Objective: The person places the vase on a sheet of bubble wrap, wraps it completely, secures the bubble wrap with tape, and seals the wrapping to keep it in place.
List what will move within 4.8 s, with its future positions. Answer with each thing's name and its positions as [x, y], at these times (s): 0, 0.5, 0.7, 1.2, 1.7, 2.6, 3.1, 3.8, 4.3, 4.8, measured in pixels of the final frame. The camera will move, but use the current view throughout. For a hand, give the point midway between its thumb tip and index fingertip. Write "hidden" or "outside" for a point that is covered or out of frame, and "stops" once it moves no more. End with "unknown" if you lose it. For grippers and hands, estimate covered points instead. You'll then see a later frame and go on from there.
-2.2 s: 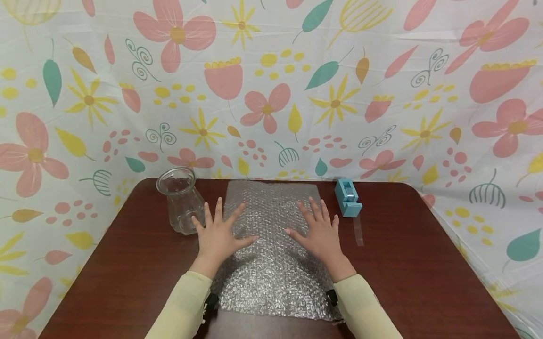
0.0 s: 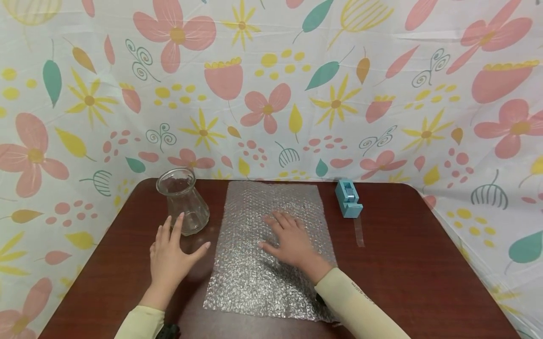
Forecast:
left hand: [204, 229] [192, 225] [188, 220] [185, 211] [188, 206] [193, 205] [193, 207] [193, 208] [192, 208] [195, 205]

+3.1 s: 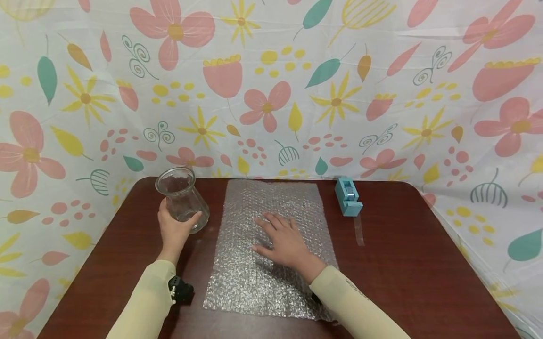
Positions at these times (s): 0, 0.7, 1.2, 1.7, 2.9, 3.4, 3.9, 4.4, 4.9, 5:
clear glass vase: [182, 201] [182, 203] [181, 203] [187, 201] [208, 206] [216, 211] [227, 216] [233, 223] [239, 227] [241, 227]
left hand: [192, 206] [192, 207] [191, 208] [194, 204] [210, 213] [220, 218] [229, 221] [239, 227] [248, 229] [248, 230]

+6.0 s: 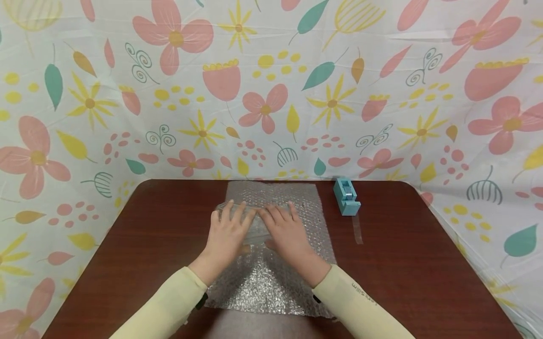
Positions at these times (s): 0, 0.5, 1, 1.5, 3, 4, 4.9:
clear glass vase: [254, 226] [258, 222] [260, 236] [264, 248] [270, 274] [271, 279] [271, 272]
left hand: [262, 230] [266, 227] [263, 241] [267, 252] [274, 279] [275, 283] [277, 275]
right hand: [272, 227] [277, 225] [279, 236] [283, 247] [290, 275] [290, 280] [292, 273]

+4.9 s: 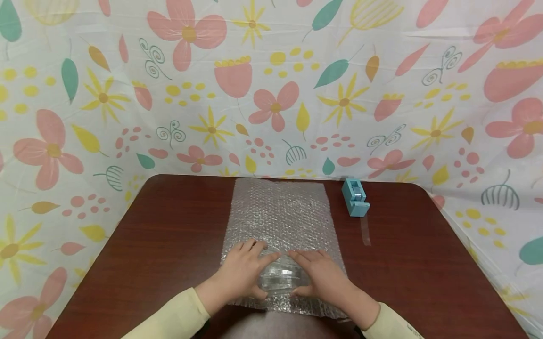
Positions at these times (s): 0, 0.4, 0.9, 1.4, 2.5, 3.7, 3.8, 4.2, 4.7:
clear glass vase: [278, 271] [278, 271] [278, 271] [277, 270] [277, 264] [279, 261] [279, 261] [279, 260] [280, 256]
left hand: [284, 274] [283, 272] [283, 272] [283, 269] [283, 266] [292, 274] [292, 273] [290, 270] [291, 263]
right hand: [299, 273] [301, 274] [306, 292] [308, 293] [304, 269] [303, 262] stops

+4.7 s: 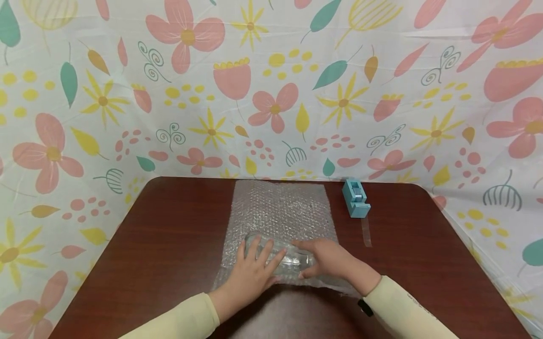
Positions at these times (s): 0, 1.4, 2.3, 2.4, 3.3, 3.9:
clear glass vase: [281, 258] [283, 251] [283, 248] stops
left hand: [291, 265] [291, 248] [282, 253] [282, 252] [300, 259] [288, 247]
right hand: [304, 259] [303, 298] [303, 259] [302, 257] [302, 252] [302, 250]

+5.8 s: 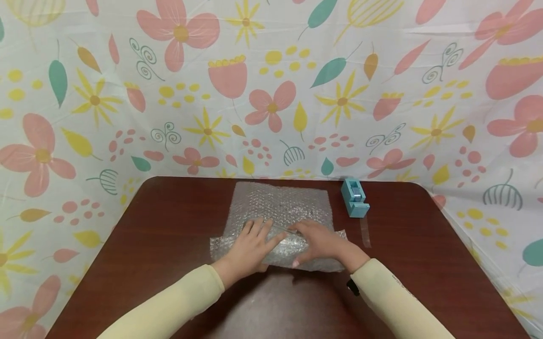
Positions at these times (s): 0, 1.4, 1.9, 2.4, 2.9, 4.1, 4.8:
left hand: [286, 251] [287, 244] [289, 238] [289, 241] [290, 248] [289, 245] [288, 250]

